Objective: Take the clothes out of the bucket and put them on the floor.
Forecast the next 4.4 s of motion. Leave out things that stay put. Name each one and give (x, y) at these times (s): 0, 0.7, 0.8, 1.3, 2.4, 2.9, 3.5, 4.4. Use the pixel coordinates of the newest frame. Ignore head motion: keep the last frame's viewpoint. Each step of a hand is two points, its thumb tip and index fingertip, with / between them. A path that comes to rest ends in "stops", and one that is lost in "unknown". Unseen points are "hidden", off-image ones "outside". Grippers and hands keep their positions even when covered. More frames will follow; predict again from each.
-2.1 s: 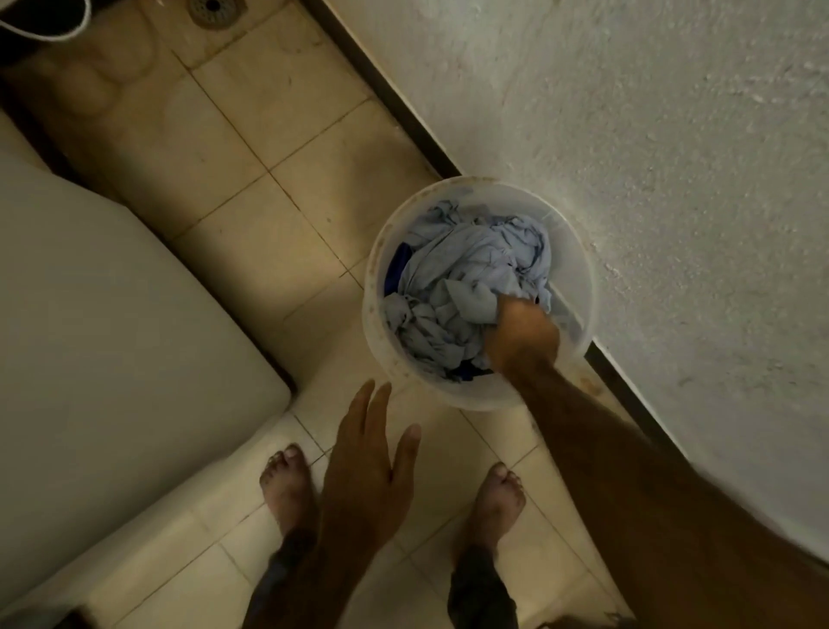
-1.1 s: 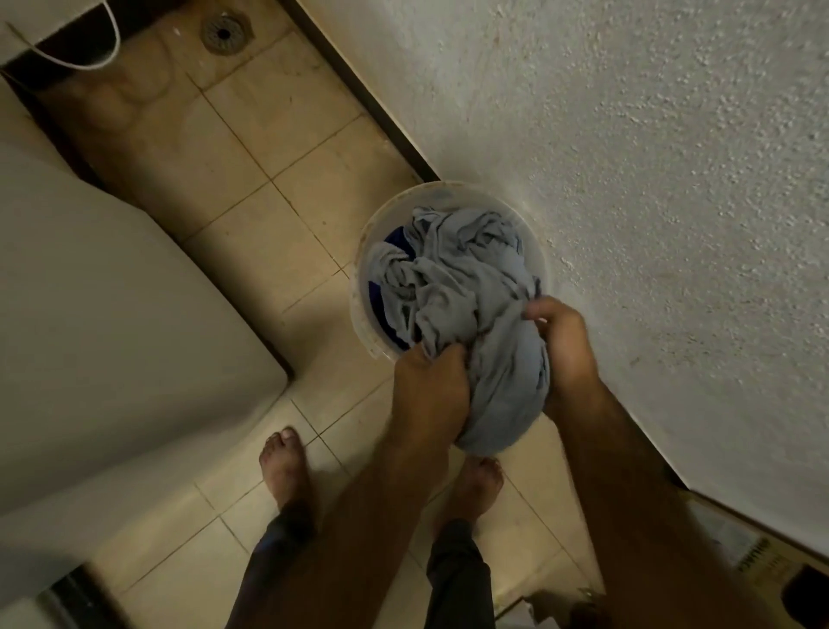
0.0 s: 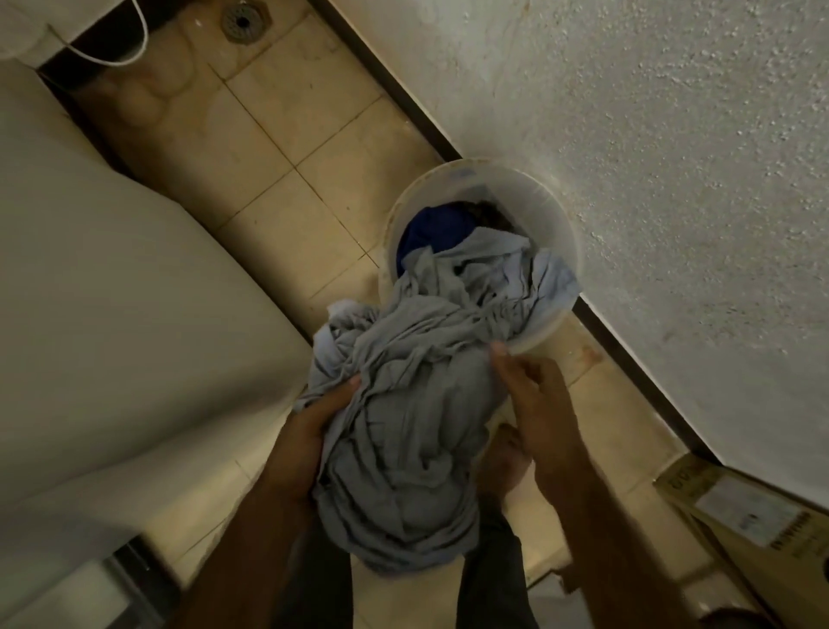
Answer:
light grey-blue cloth: (421, 383) (391, 397) (392, 391) (406, 359) (346, 373) stops
royal blue curtain: (435, 230) (435, 230) (435, 230) (435, 230) (424, 249) (428, 263) (506, 252) (495, 255)
left hand: (366, 377)/(375, 363) (365, 453)/(365, 442) (373, 423)/(374, 410) (407, 377)/(394, 360) (412, 350)/(411, 360) (406, 337)/(411, 336) (463, 245)/(481, 269) (465, 122)/(502, 142)
right hand: (489, 353)/(493, 360) (424, 399)/(436, 411) (417, 415)/(427, 431) (363, 458)/(363, 444) (413, 270)/(455, 226) (452, 268)/(455, 262) (476, 299)/(482, 286) (577, 195)/(562, 253)

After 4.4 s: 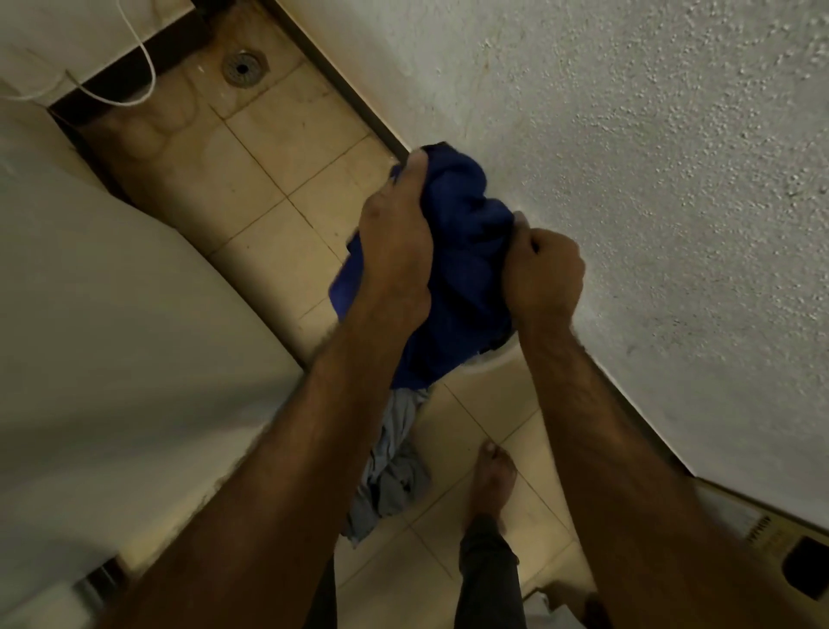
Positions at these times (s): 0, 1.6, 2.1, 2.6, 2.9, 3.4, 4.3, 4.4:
royal blue curtain: (451, 266) (409, 363) (385, 369) (343, 430) (330, 437) (312, 457) (348, 387) (344, 379)
left hand: (423, 159)/(454, 175) (405, 337)/(400, 341) (405, 304)/(407, 324) (325, 378)/(331, 386) (327, 367)/(326, 380) (298, 433)/(285, 427) (358, 420)/(340, 410) (358, 417)/(344, 407)
right hand: (524, 219)/(513, 267) (447, 281)/(419, 301) unknown

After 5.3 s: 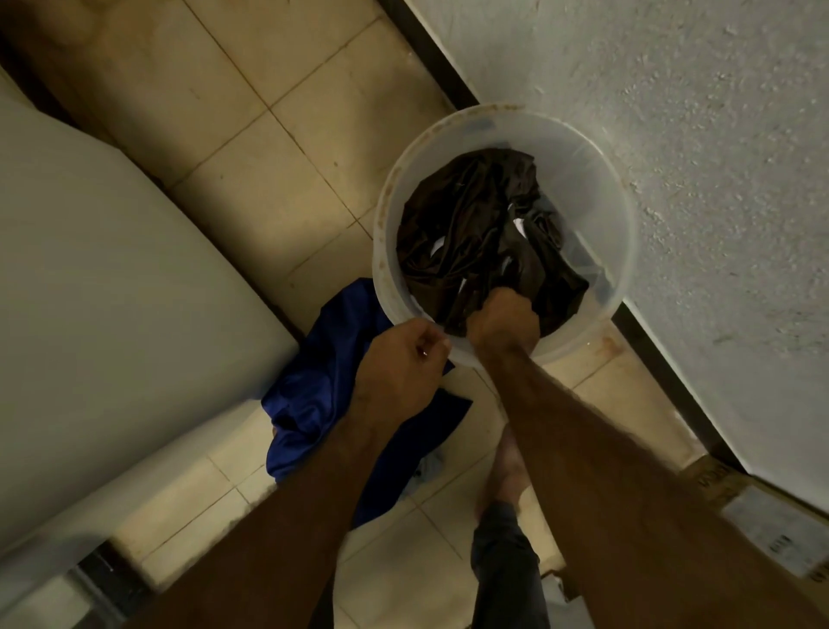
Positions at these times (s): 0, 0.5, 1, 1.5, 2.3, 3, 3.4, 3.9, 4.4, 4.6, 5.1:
dark brown curtain: (482, 244) (493, 249) (489, 259) (487, 278) (478, 290) (482, 285) (485, 286) (484, 288) (468, 293) (466, 290) (460, 297)
left hand: (444, 339)/(443, 346) (484, 302)/(459, 306) (456, 345)/(456, 334) (472, 294)/(452, 327) (485, 387)/(489, 396) (489, 361)/(443, 336) (436, 355)/(439, 340) (422, 415)/(442, 378) (481, 326)/(429, 327) (489, 335)/(420, 309) (448, 379)/(440, 368)
right hand: (478, 309)/(492, 309) (506, 307)/(499, 328) (493, 303)/(541, 301) (473, 343)/(458, 339) (459, 316)/(454, 338) (407, 375)/(409, 363) (405, 393)/(411, 369) (503, 333)/(478, 338) (445, 355)/(440, 348) (436, 380)/(424, 382) (469, 314)/(447, 335)

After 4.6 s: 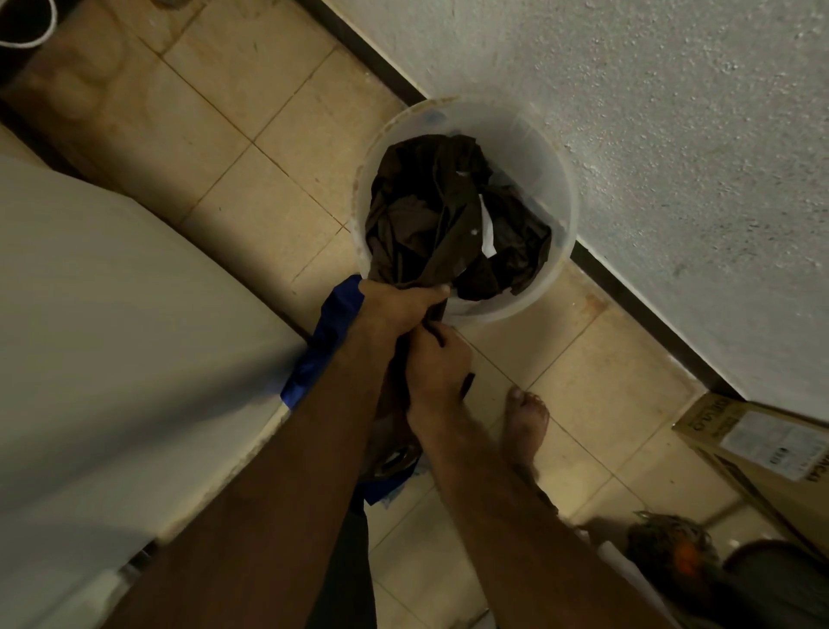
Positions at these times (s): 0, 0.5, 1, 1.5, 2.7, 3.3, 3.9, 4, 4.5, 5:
dark brown curtain: (427, 253) (423, 258) (415, 277) (413, 282) (408, 293) (404, 305) (406, 301) (406, 294) (394, 289) (376, 319)
left hand: (450, 285)/(395, 279) (420, 325)/(416, 321) (441, 277)/(396, 300) (413, 315)/(397, 298) (393, 321)/(389, 334) (427, 283)/(404, 292) (401, 290)/(388, 312) (407, 289)/(394, 315) (386, 267)/(421, 272) (372, 282)/(371, 284)
right hand: (412, 329)/(400, 330) (425, 265)/(419, 295) (403, 322)/(405, 309) (414, 320)/(415, 336) (409, 309)/(451, 303) (400, 348)/(383, 344) (398, 277)/(420, 292) (400, 279)/(425, 285) (413, 265)/(413, 242) (402, 288)/(379, 297)

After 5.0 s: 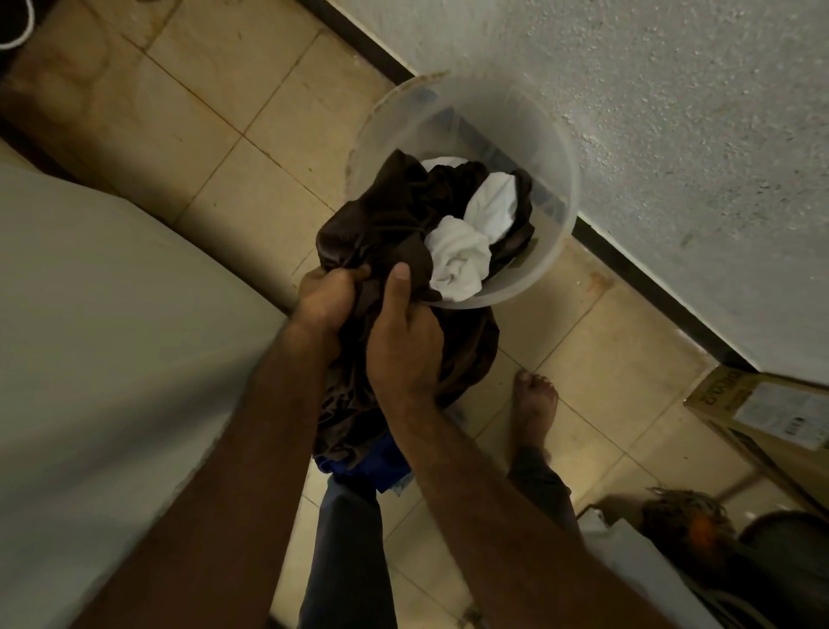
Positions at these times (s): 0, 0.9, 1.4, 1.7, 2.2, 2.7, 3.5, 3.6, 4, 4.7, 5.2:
dark brown curtain: (376, 305) (371, 315) (374, 314) (377, 321) (378, 327) (379, 322) (388, 331) (387, 331) (387, 334) (384, 329) (384, 339)
left hand: (369, 267)/(369, 270) (357, 269)/(388, 292) (375, 263)/(381, 264) (383, 239)/(393, 269) (403, 268)/(399, 264) (388, 260)/(391, 284) (406, 277)/(413, 276) (400, 277)/(406, 282) (400, 257)/(396, 263) (390, 268)/(400, 278) (388, 266)/(384, 255)
right hand: (399, 270)/(377, 281) (399, 286)/(391, 283) (393, 270)/(376, 279) (399, 240)/(434, 259) (396, 293)/(388, 294) (410, 258)/(439, 271) (437, 257)/(415, 257) (437, 262)/(424, 273) (407, 267)/(412, 260) (416, 269)/(408, 277) (399, 281)/(388, 281)

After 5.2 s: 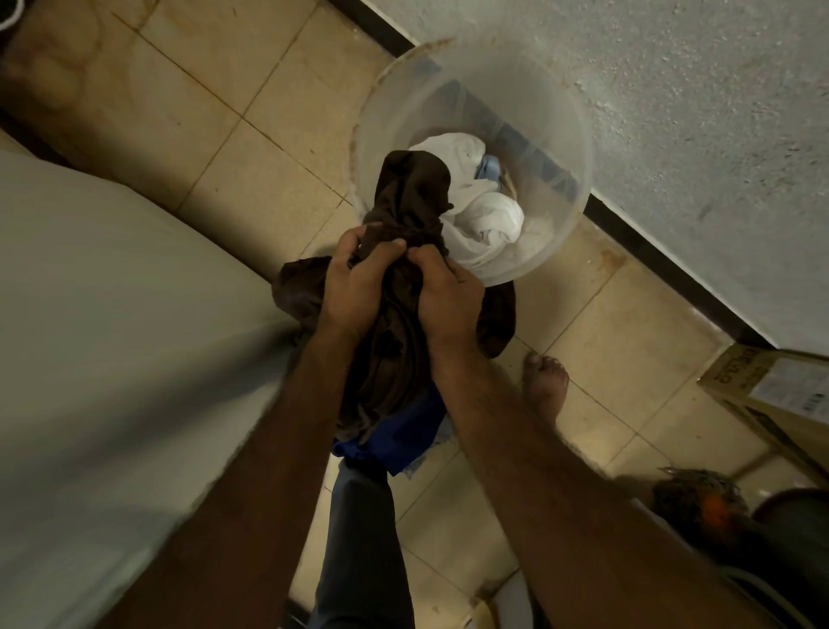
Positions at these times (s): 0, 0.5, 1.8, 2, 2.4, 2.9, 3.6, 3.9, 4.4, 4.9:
dark brown curtain: (395, 318) (397, 329) (370, 343) (374, 345) (362, 359) stops
small white cloth: (487, 227) (487, 227) (487, 227) (487, 227) (487, 227) (463, 229) (467, 244) (530, 318) (634, 367) (658, 387)
left hand: (397, 242)/(393, 232) (399, 250)/(410, 263) (388, 337)/(381, 337) (390, 371)/(371, 340) (400, 392)/(380, 347) (399, 331)/(380, 316) (425, 200)/(465, 208) (542, 279)/(545, 288) (647, 332)/(645, 337) (693, 352)/(681, 363)
right hand: (409, 257)/(398, 257) (414, 245)/(456, 247) (396, 356)/(407, 341) (392, 379)/(406, 357) (449, 238)/(455, 229) (450, 254)/(476, 214) (459, 251)/(466, 236) (558, 281)/(591, 274) (698, 352)/(698, 346) (720, 356)/(698, 362)

